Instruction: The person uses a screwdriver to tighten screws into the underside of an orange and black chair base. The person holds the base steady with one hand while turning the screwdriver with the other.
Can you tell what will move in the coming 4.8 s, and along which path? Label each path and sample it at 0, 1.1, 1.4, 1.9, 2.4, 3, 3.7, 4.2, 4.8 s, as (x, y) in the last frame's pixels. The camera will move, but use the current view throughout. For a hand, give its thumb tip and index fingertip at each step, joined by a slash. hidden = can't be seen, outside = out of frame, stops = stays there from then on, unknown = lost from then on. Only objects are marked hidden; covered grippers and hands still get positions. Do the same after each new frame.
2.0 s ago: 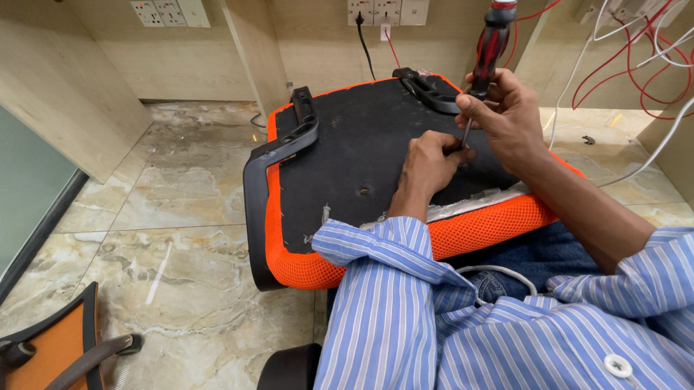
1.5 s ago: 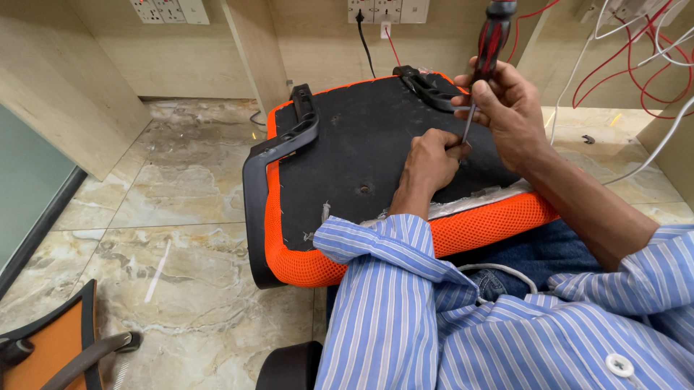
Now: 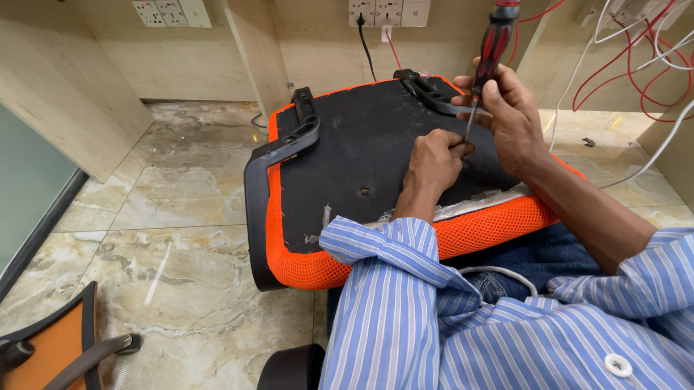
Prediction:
right hand: (489, 81)/(477, 64) (471, 94)/(486, 78) (485, 85)/(480, 67) (477, 93)/(487, 64) (488, 83)/(481, 59) (493, 83)/(486, 63) (478, 88)/(477, 63) (491, 80)/(479, 63) (488, 85)/(481, 64)

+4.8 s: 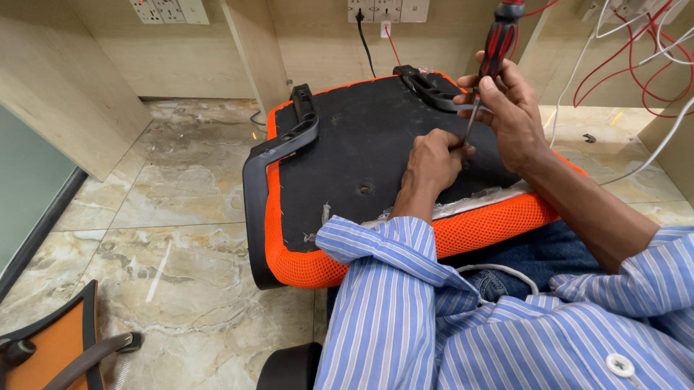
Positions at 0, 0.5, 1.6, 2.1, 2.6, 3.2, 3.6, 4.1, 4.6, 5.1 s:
red and black screwdriver: (489, 69) (491, 73) (465, 72) (481, 72) (489, 70) (478, 72) (477, 72) (492, 70) (492, 75) (480, 71)
right hand: (487, 81)/(480, 60) (467, 89)/(475, 69) (476, 83)/(463, 63) (463, 96)/(471, 84) (489, 78)/(475, 59) (465, 91)/(472, 66) (460, 96)/(477, 68) (491, 85)/(480, 55) (459, 102)/(485, 74) (471, 85)/(479, 62)

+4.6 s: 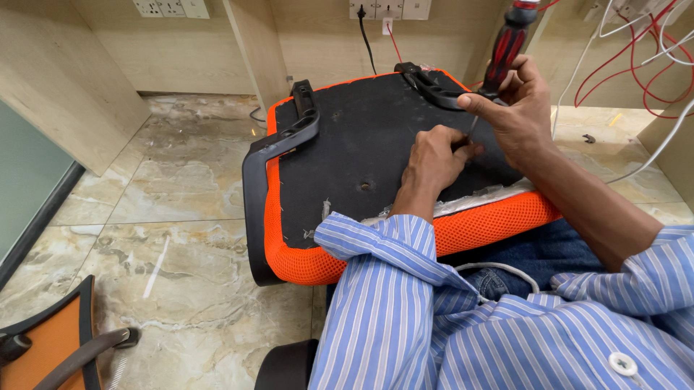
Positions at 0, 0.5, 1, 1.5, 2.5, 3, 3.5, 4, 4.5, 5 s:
red and black screwdriver: (496, 73) (483, 68) (488, 66) (486, 71) (480, 71) (505, 69) (485, 71) (478, 70) (493, 69) (484, 73)
right hand: (462, 99)/(488, 71) (474, 83)/(482, 59) (493, 75)/(480, 56) (465, 91)/(482, 68) (467, 94)/(485, 59) (499, 73)/(490, 55) (466, 91)/(481, 62) (465, 91)/(481, 67) (498, 75)/(482, 55) (462, 98)/(481, 71)

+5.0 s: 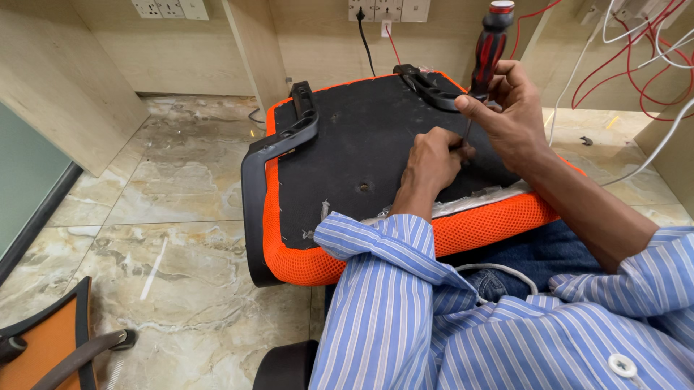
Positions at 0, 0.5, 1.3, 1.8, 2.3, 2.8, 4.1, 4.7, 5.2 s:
red and black screwdriver: (483, 76) (470, 75) (486, 77) (485, 75) (495, 72) (489, 76) (471, 79) (466, 79) (477, 76)
right hand: (461, 101)/(480, 75) (468, 96)/(476, 64) (461, 102)/(479, 68) (473, 91)/(480, 64) (492, 81)/(486, 57) (465, 88)/(481, 60) (461, 101)/(475, 69) (462, 101)/(472, 68) (474, 92)/(470, 71)

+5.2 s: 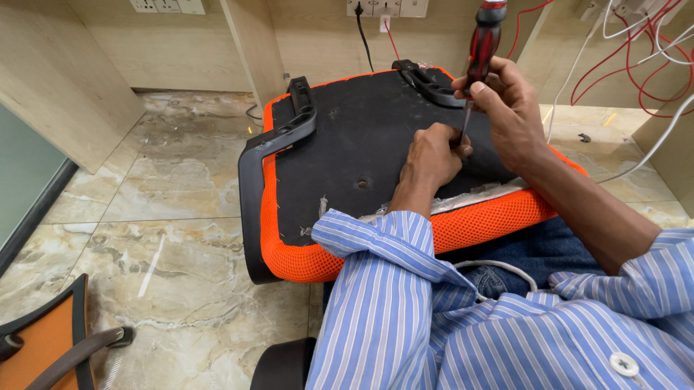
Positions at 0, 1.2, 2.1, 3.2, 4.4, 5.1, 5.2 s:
red and black screwdriver: (477, 70) (478, 76) (488, 71) (478, 71) (490, 74) stops
right hand: (475, 87)/(471, 65) (457, 100)/(478, 70) (468, 88)/(484, 57) (467, 91)/(477, 60) (459, 102)/(470, 84) (461, 98)/(472, 81) (468, 93)/(476, 69)

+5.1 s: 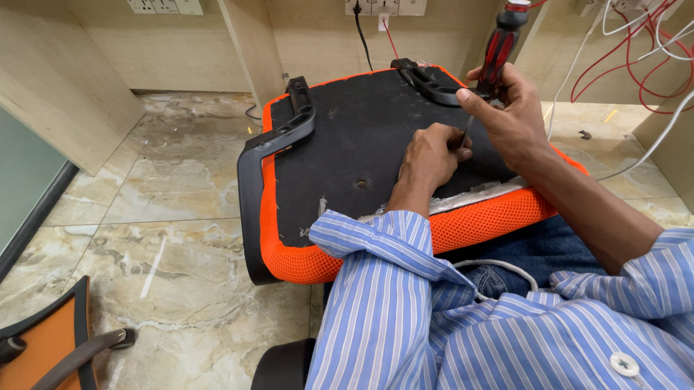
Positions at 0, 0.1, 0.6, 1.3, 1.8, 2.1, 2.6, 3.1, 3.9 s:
red and black screwdriver: (490, 73) (491, 71) (490, 74) (489, 74) (475, 72) (485, 74) (470, 71) (477, 77) (488, 76)
right hand: (460, 96)/(471, 79) (467, 91)/(474, 67) (460, 98)/(478, 71) (458, 97)/(482, 63) (477, 90)/(477, 57) (458, 100)/(472, 75) (466, 94)/(474, 72) (457, 100)/(471, 81) (459, 98)/(477, 66)

